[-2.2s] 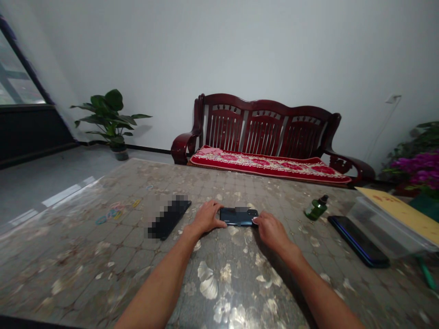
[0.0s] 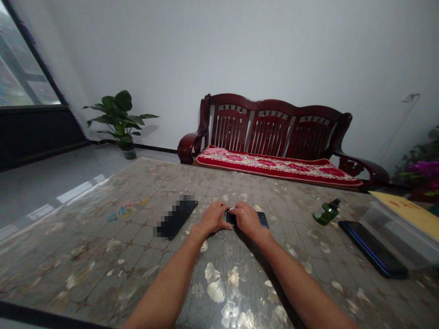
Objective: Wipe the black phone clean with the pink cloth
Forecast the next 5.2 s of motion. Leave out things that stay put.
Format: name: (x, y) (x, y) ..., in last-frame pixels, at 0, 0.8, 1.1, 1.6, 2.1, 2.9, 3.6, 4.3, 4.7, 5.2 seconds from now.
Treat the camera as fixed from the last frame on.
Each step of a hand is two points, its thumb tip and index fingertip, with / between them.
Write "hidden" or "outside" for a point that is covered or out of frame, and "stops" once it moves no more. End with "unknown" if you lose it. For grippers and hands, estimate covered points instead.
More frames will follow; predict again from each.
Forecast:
black smartphone: (247, 219) (245, 218) (245, 219) (246, 219) (245, 217) (248, 218) (249, 218) (251, 218) (250, 219) (249, 209)
small pink cloth: (231, 210) (256, 217) (256, 219) (263, 217) (264, 214) (267, 212) (267, 213) (267, 213) (267, 215) (277, 205)
left hand: (231, 228)/(230, 212) (231, 228)/(231, 210) (230, 227)/(231, 210) (231, 227)/(232, 212) (232, 225)/(229, 216) (232, 226)/(233, 216) (237, 229)/(237, 211) (237, 229)/(241, 215) (240, 228)/(245, 208) (243, 221)/(243, 207)
right hand: (235, 214)/(230, 216) (262, 221)/(254, 221) (263, 222)/(255, 222) (269, 219)/(261, 219) (269, 217)/(261, 216) (264, 212)/(262, 212) (264, 212)/(262, 213) (264, 213)/(263, 213) (267, 216)/(263, 213) (277, 199)/(272, 198)

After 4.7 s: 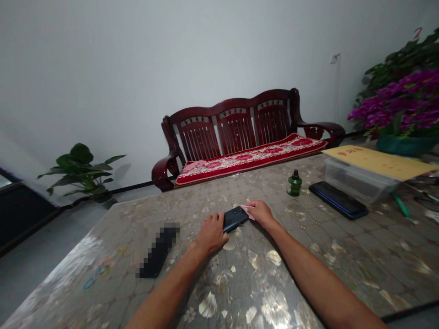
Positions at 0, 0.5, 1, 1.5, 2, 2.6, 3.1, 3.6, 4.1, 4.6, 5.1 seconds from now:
black smartphone: (232, 220) (227, 212) (226, 216) (221, 208) (220, 207) (219, 205) (218, 206) (218, 206) (219, 207) (215, 204) (212, 209)
small pink cloth: (248, 209) (248, 197) (236, 193) (249, 191) (232, 204) (230, 209) (231, 206) (228, 211) (224, 217) (228, 214) (232, 207)
left hand: (224, 233)/(224, 212) (223, 225)/(222, 212) (230, 229)/(229, 215) (220, 210)/(231, 206) (208, 203)/(220, 198) (207, 203)/(224, 197) (205, 204)/(223, 196) (204, 205)/(225, 196) (204, 206)/(226, 196) (204, 205)/(221, 196) (203, 210)/(216, 200)
right hand: (247, 210)/(244, 209) (245, 193)/(243, 192) (242, 196)/(232, 196) (250, 193)/(244, 188) (241, 209)/(229, 205) (234, 218)/(221, 213) (234, 217)/(222, 213) (232, 221)/(220, 217) (230, 224)/(218, 221) (231, 223)/(220, 221) (241, 215)/(228, 213)

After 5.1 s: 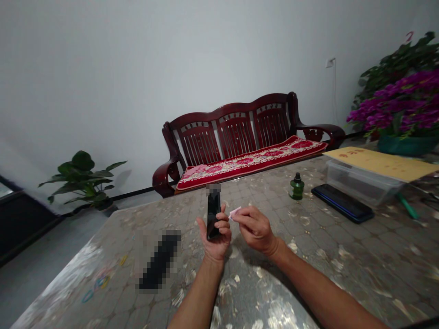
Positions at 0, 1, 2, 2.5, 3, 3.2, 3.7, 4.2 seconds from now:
black smartphone: (214, 215) (231, 222) (234, 223) (235, 226) stops
small pink cloth: (235, 213) (259, 204) (256, 207) (256, 208) stops
left hand: (204, 216)/(218, 205) (220, 217)/(240, 218) (223, 221)/(238, 220) (231, 232)/(234, 227) (236, 243)/(224, 226) (237, 241)/(225, 226) (234, 252)/(229, 232) (234, 251)/(229, 234)
right hand: (243, 221)/(230, 219) (257, 202)/(255, 200) (254, 206)/(252, 203) (253, 206)/(251, 204) (253, 208)/(250, 206) stops

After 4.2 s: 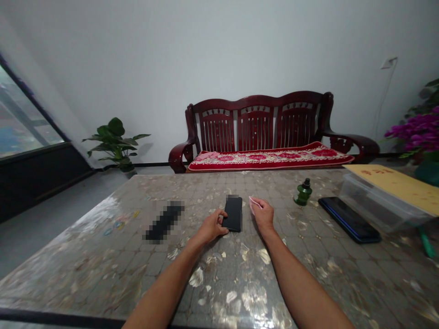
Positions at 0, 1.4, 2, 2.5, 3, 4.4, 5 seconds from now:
small pink cloth: (254, 203) (239, 222) (240, 220) (240, 219) (241, 217) (233, 199) (230, 200)
left hand: (227, 233)/(226, 218) (225, 233)/(228, 218) (227, 232)/(229, 222) (229, 232)/(231, 223) (229, 232)/(231, 224) (232, 234)/(237, 229) (232, 234)/(238, 228)
right hand: (252, 202)/(250, 200) (239, 227)/(237, 227) (241, 222)/(236, 222) (243, 220)/(237, 219) (242, 218)/(239, 218) (236, 198)/(233, 200) (233, 198)/(230, 201)

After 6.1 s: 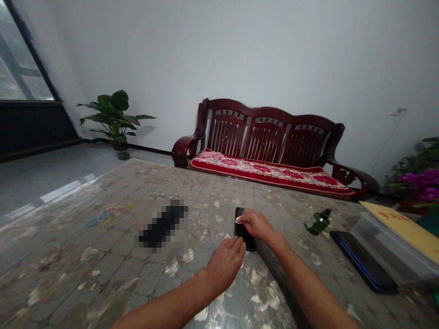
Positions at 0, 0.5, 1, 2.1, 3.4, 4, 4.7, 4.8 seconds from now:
black smartphone: (245, 228) (245, 228) (245, 228) (244, 228) (233, 228) (236, 231) stops
small pink cloth: (239, 220) (240, 223) (245, 218) (270, 230) (273, 227) (254, 226) (248, 229) (249, 229)
left hand: (238, 255)/(245, 245) (238, 254)/(246, 246) (240, 251)/(243, 250) (229, 212)/(248, 208) (211, 227)/(224, 211) (220, 244)/(219, 225) (221, 246)/(222, 222) (222, 245)/(223, 222)
right hand: (243, 221)/(236, 224) (246, 224)/(237, 226) (251, 219)/(242, 221) (270, 230)/(267, 227) (273, 226)/(270, 221) (257, 228)/(250, 227) (254, 233)/(245, 231) (255, 232)/(246, 230)

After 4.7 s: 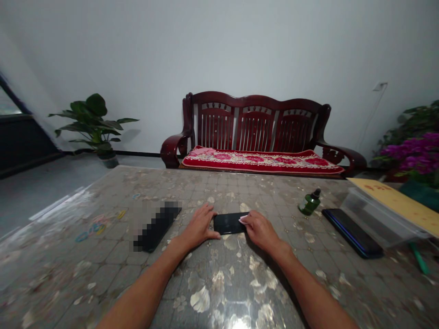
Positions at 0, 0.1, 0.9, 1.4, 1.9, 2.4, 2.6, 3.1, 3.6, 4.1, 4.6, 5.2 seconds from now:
small pink cloth: (244, 219) (244, 219) (242, 214) (243, 212) (247, 216) (243, 220) (248, 217) (249, 215) (248, 213) (238, 216) (228, 216) (226, 217)
right hand: (249, 223)/(241, 222) (250, 221)/(242, 220) (249, 216)/(241, 217) (248, 216)/(240, 216) (251, 219)/(243, 219) (250, 224)/(241, 223) (253, 222)/(244, 220) (252, 219)/(245, 218) (251, 216)/(245, 215) (243, 218)/(236, 218) (233, 219)/(226, 220) (231, 221)/(223, 223)

